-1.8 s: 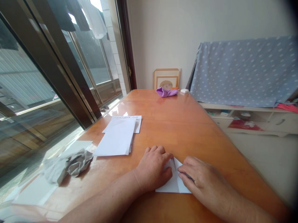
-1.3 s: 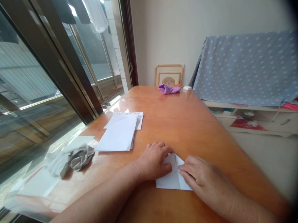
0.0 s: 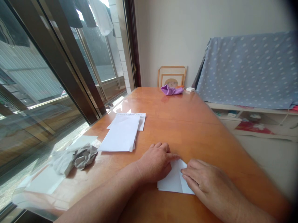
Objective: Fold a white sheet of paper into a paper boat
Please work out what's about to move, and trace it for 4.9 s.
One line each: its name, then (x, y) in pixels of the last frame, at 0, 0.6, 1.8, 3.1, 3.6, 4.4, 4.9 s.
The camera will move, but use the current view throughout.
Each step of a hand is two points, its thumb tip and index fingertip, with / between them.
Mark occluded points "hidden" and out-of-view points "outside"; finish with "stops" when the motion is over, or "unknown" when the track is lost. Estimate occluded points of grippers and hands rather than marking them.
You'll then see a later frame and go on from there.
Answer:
folded white paper: (177, 178) (177, 178) (182, 180) (186, 180) (185, 179) (184, 179) (183, 178)
left hand: (168, 163)/(181, 158) (169, 163)/(180, 159) (184, 174)/(178, 161) (182, 173)/(181, 161) (187, 174)/(190, 167) (183, 173)/(180, 155) (180, 168)/(174, 153)
right hand: (187, 174)/(188, 183) (190, 177)/(190, 185) (193, 171)/(185, 167) (210, 185)/(205, 187) (202, 197)/(192, 183) (202, 199)/(195, 190) (189, 165)/(182, 164)

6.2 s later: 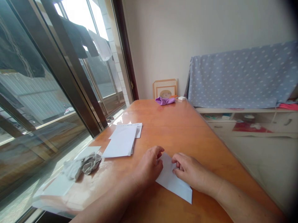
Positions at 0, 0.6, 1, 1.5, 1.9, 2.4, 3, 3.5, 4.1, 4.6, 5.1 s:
left hand: (158, 162)/(164, 153) (164, 174)/(169, 175) (164, 176)/(168, 177) (165, 177)/(168, 178) (166, 177)/(166, 179) (166, 177)/(166, 179) (168, 178)/(165, 180) (168, 179)/(165, 180) (165, 180)/(166, 178) (166, 178)/(171, 174) (162, 181)/(166, 177)

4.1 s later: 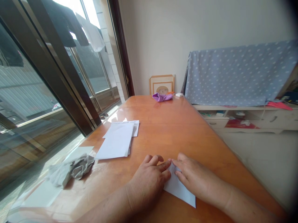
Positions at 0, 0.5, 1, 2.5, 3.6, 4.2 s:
left hand: (167, 183)/(167, 180) (168, 181)/(172, 176) (163, 184)/(167, 179) (168, 173)/(166, 165) (168, 175)/(165, 168) (169, 179)/(176, 176)
right hand: (178, 171)/(175, 171) (177, 172)/(174, 172) (178, 173)/(175, 172) (179, 172)/(177, 173) (179, 165)/(179, 168) (180, 169)/(180, 169)

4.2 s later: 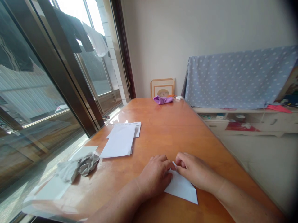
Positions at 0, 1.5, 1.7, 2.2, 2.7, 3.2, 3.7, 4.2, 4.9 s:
left hand: (169, 176)/(176, 173) (171, 175)/(174, 174) (173, 179)/(174, 173) (173, 178)/(174, 173) (172, 179)/(173, 172) (173, 179)/(179, 167) (173, 179)/(176, 164) (172, 177)/(173, 159) (168, 183)/(163, 179)
right hand: (179, 167)/(180, 167) (188, 198)/(176, 195) (188, 181)/(184, 188) (191, 184)/(183, 174) (200, 198)/(192, 184) (197, 201)/(189, 184) (194, 184)/(190, 187) (177, 172)/(174, 174) (175, 171)/(175, 174)

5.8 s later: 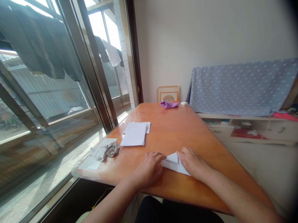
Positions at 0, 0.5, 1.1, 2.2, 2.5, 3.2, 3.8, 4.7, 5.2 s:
folded white paper: (174, 165) (176, 164) (178, 163) (178, 164) (178, 163) (178, 161) stops
left hand: (161, 167)/(168, 160) (160, 166)/(170, 162) (171, 167)/(173, 167) (170, 160)/(173, 152) (168, 159)/(170, 149) (189, 182)/(184, 167) (188, 183)/(182, 164) (189, 183)/(184, 165) (189, 182)/(185, 165)
right hand: (180, 157)/(181, 161) (181, 157)/(180, 159) (184, 159)/(179, 156) (188, 162)/(189, 167) (189, 162)/(188, 165) (188, 163)/(188, 165) (189, 159)/(191, 166) (187, 178)/(183, 166) (192, 177)/(187, 162)

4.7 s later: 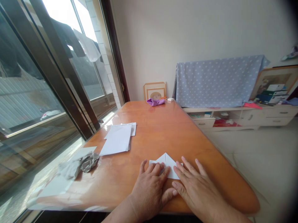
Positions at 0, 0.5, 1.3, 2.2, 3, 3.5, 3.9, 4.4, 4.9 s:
folded white paper: (167, 167) (167, 167) (164, 169) (166, 168) (166, 170) (167, 171) (167, 172) (169, 177) (155, 163)
left hand: (177, 193)/(172, 170) (177, 192)/(172, 170) (160, 189)/(155, 169) (168, 185)/(166, 168) (169, 187)/(167, 168) (169, 190)/(167, 169) (170, 191)/(167, 170) (178, 214)/(169, 175) (158, 161)/(159, 159)
right hand: (176, 185)/(171, 171) (180, 183)/(175, 167) (175, 191)/(171, 173) (176, 183)/(172, 172) (188, 182)/(182, 175) (182, 164)/(184, 168) (183, 164)/(182, 167) (183, 172)/(183, 175) (181, 163)/(178, 157)

